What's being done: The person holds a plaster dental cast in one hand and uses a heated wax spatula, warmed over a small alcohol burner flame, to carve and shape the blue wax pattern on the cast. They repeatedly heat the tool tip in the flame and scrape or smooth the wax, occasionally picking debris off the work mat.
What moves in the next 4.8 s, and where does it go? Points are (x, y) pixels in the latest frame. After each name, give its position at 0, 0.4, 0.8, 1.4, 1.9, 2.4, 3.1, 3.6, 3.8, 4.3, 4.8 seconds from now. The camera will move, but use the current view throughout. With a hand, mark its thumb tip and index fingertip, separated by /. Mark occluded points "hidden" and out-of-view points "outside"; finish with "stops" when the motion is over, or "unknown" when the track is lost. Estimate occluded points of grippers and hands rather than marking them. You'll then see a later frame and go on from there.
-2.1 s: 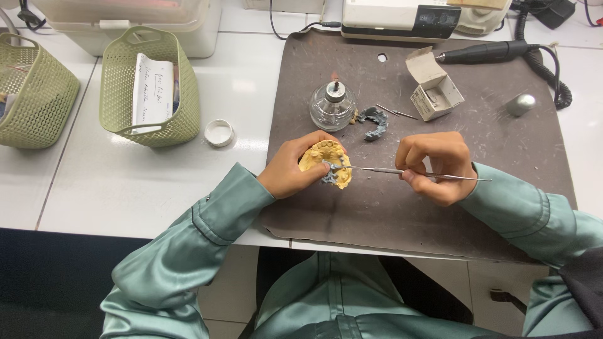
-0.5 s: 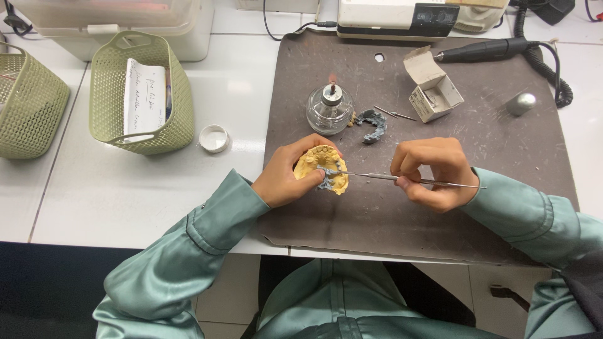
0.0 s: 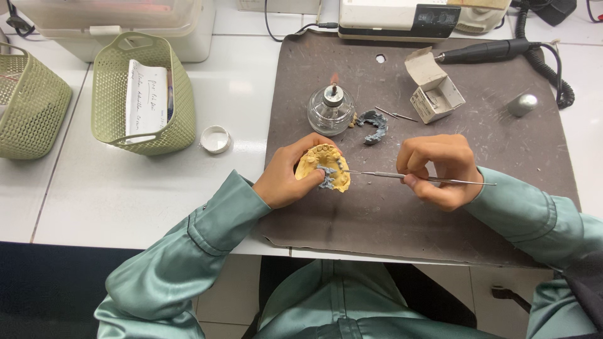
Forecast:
yellow plaster dental cast with blue wax: (323, 167) (322, 163) (320, 155) (318, 152) (311, 140) (312, 142) (311, 141) (313, 149) (313, 151) (317, 163) (317, 165)
metal wax spatula: (416, 177) (383, 117) (380, 118) (383, 116) (374, 176) (364, 178) (367, 172) (399, 164) (396, 165) (401, 153) (403, 150)
left hand: (320, 174)/(332, 153) (320, 169)/(331, 148) (317, 162)/(324, 141) (315, 159)/(321, 139) (309, 146)/(308, 125) (311, 148)/(309, 126) (311, 147)/(310, 123) (310, 155)/(317, 130) (312, 158)/(319, 134) (312, 168)/(325, 145) (312, 172)/(328, 148)
right hand: (414, 178)/(424, 178) (384, 129)/(397, 120) (382, 126)/(392, 116) (386, 124)/(397, 115) (373, 179)/(390, 179) (363, 183)/(379, 184) (369, 181)/(385, 178) (404, 166)/(419, 164) (401, 168)/(416, 165) (403, 151)/(417, 145) (404, 149)/(416, 142)

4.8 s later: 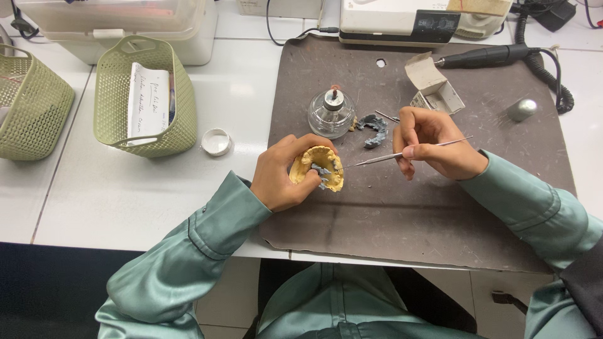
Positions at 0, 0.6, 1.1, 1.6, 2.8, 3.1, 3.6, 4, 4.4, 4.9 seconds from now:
yellow plaster dental cast with blue wax: (318, 168) (312, 154) (311, 149) (311, 149) (310, 146) (310, 145) (310, 146) (309, 156) (310, 158) (311, 160)
metal wax spatula: (403, 153) (405, 121) (389, 116) (387, 110) (363, 182) (361, 184) (368, 179) (400, 168) stops
left hand: (312, 174)/(328, 150) (305, 162)/(319, 138) (306, 157)/(316, 131) (307, 156)/(316, 132) (310, 151)/(308, 128) (309, 151)/(308, 128) (308, 152)/(310, 129) (305, 161)/(317, 138) (306, 164)/(319, 142) (305, 167)/(323, 146)
right hand: (405, 152)/(416, 145) (410, 121)/(421, 116) (396, 121)/(407, 113) (397, 116)/(407, 109) (363, 191)/(380, 192) (360, 193)/(377, 194) (369, 188)/(386, 188) (403, 171)/(422, 167) (399, 167)/(418, 162) (404, 164)/(422, 161)

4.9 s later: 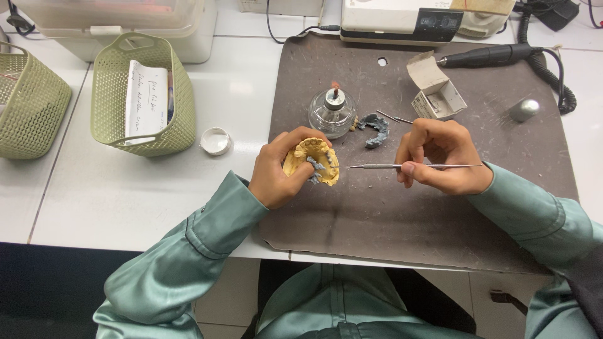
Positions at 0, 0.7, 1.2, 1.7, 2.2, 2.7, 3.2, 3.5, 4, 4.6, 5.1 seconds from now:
yellow plaster dental cast with blue wax: (312, 160) (311, 159) (311, 150) (313, 149) (313, 148) (308, 143) (309, 145) (309, 145) (308, 143) (313, 156) (316, 162)
metal wax spatula: (404, 166) (407, 167) (392, 118) (390, 113) (388, 112) (366, 183) (364, 186) (364, 186) (370, 185) (408, 169) (404, 166)
left hand: (305, 167)/(323, 146) (303, 166)/(323, 143) (304, 157)/(316, 131) (308, 158)/(317, 133) (308, 157)/(316, 131) (305, 151)/(309, 127) (308, 151)/(310, 127) (307, 151)/(310, 127) (306, 150)/(310, 126) (309, 163)/(322, 139) (311, 169)/(325, 146)
right hand: (406, 165)/(424, 162) (410, 165)/(429, 162) (399, 125)/(409, 116) (397, 116)/(409, 109) (397, 116)/(409, 110) (365, 193)/(388, 193) (363, 194)/(383, 199) (361, 195)/(379, 198) (371, 192)/(393, 197) (408, 170)/(429, 167) (403, 168)/(425, 164)

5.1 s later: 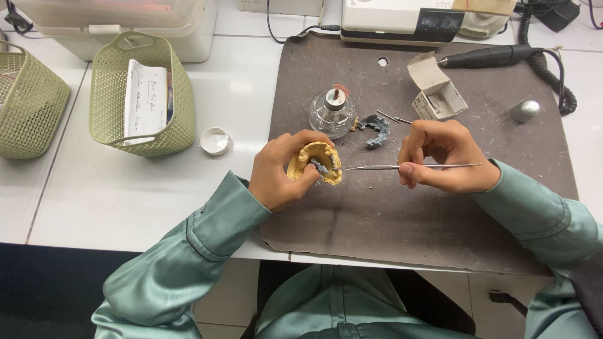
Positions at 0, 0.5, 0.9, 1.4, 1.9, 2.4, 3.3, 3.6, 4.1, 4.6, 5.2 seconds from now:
yellow plaster dental cast with blue wax: (316, 162) (316, 163) (315, 158) (313, 154) (312, 151) (309, 150) (308, 148) stops
metal wax spatula: (404, 167) (410, 162) (411, 166) (396, 118) (393, 115) (392, 114) (396, 122) (371, 181) (370, 180) (367, 185) (365, 185)
left hand: (311, 169)/(326, 146) (311, 168)/(326, 146) (309, 165)/(321, 142) (310, 160)/(318, 139) (323, 162)/(317, 139) (314, 160)/(313, 135) (314, 156)/(310, 133) stops
right hand: (404, 169)/(425, 164) (412, 162)/(432, 158) (412, 166)/(431, 163) (404, 127)/(414, 117) (401, 126)/(410, 115) (403, 120)/(413, 113) (404, 127)/(415, 122) (380, 188)/(396, 188) (375, 190)/(396, 192) (372, 193)/(397, 198) (368, 195)/(393, 199)

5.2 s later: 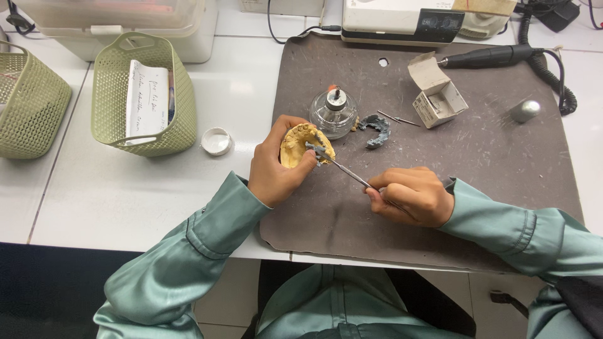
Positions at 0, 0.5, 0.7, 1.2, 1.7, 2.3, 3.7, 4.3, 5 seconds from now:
metal wax spatula: (366, 185) (376, 184) (384, 184) (388, 181) (387, 178) (387, 181) (385, 179) (384, 180) (387, 121)
right hand: (369, 195)/(393, 199) (381, 190)/(398, 194) (387, 188)/(406, 193) (386, 180)/(405, 187) (388, 177)/(408, 187) (385, 180)/(405, 190) (383, 180)/(400, 190) (383, 182)/(400, 192) (397, 131)/(411, 127)

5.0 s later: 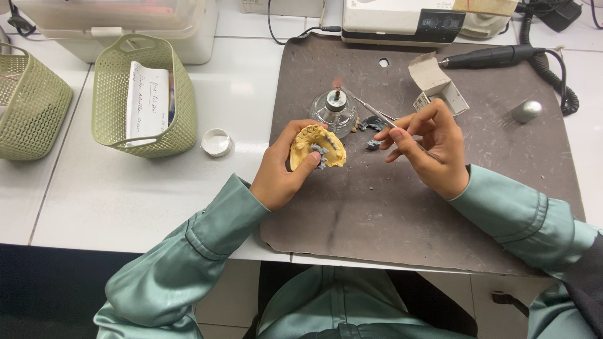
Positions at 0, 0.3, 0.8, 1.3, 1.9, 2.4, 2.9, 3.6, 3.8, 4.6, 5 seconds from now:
metal wax spatula: (387, 121) (385, 123) (382, 120) (383, 123) (370, 178) (366, 182) (377, 181) (390, 173) (389, 173) (386, 148) (379, 131)
left hand: (316, 157)/(319, 130) (316, 156)/(317, 134) (321, 160)/(317, 133) (317, 158)/(315, 131) (312, 154)/(307, 128) (311, 153)/(306, 127) (313, 155)/(309, 131) (315, 159)/(314, 135) stops
right hand: (398, 132)/(412, 128) (392, 136)/(405, 128) (391, 134)/(403, 125) (390, 134)/(402, 125) (372, 185)/(392, 191) (369, 193)/(393, 196) (380, 186)/(402, 190) (389, 172)/(410, 178) (388, 173)/(409, 178) (385, 158)/(401, 160) (379, 146)/(392, 145)

